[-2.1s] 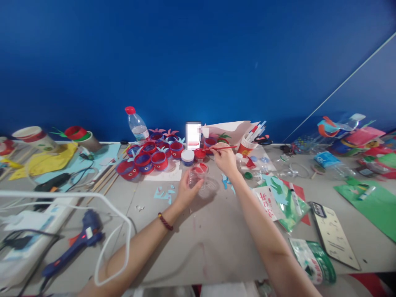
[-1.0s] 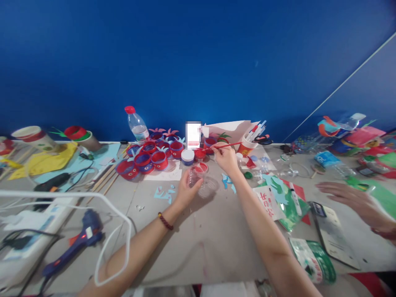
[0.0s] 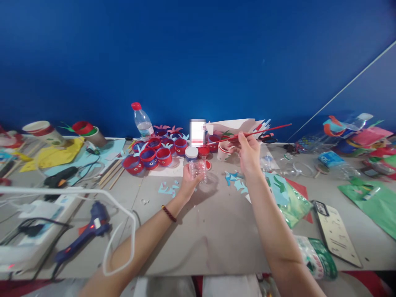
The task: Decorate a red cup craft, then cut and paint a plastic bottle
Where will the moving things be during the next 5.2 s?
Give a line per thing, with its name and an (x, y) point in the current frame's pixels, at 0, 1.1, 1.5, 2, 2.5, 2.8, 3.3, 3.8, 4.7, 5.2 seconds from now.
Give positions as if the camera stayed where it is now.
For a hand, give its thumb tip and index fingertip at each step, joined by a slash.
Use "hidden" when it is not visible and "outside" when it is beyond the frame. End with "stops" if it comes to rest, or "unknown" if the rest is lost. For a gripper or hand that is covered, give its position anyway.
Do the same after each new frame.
cut clear plastic bottle section: (197, 170) (199, 180) stops
long red paintbrush: (244, 136) (242, 178) (245, 180) stops
left hand: (204, 173)/(196, 166) (198, 177)/(200, 176) (198, 178)/(201, 176) (201, 179)/(200, 176) (202, 180)/(200, 177) (201, 180)/(200, 177) (199, 179)/(199, 176) (202, 179)/(199, 176) (197, 177)/(198, 175) (201, 179)/(200, 175)
right hand: (239, 130)/(238, 137) (238, 175)/(237, 175) (237, 176)/(236, 178) (235, 176)/(235, 179) (234, 177)/(234, 180) (234, 176)/(235, 180) (237, 175)/(237, 179) (233, 177)/(233, 181) (237, 175)/(237, 179) (237, 178)/(236, 181)

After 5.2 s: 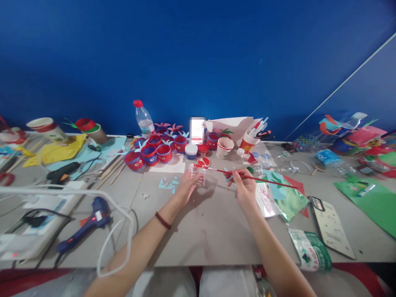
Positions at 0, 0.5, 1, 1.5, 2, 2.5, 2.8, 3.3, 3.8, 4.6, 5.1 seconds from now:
long red paintbrush: (243, 176) (243, 176) (244, 176) (243, 178) (243, 180) (246, 177) (264, 173) (242, 131) (231, 136) (219, 142) (218, 142)
right hand: (234, 171)/(234, 175) (231, 171)/(231, 175) (233, 171)/(233, 175) (232, 173)/(232, 177) (228, 175)/(227, 177) (233, 172)/(232, 175) (245, 165)/(245, 167) (221, 134)/(220, 135) unknown

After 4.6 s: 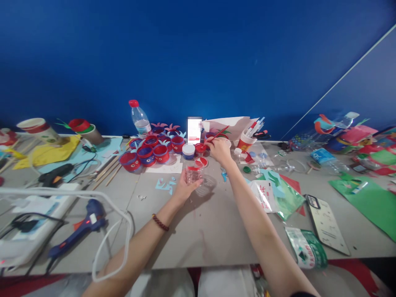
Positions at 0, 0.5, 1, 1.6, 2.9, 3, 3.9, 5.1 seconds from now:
long red paintbrush: (216, 142) (216, 142) (217, 139) (227, 131) (239, 176) stops
right hand: (208, 142)/(205, 145) (208, 143)/(205, 145) (209, 141)/(207, 143) (212, 136)/(211, 139) (226, 172)/(229, 175) stops

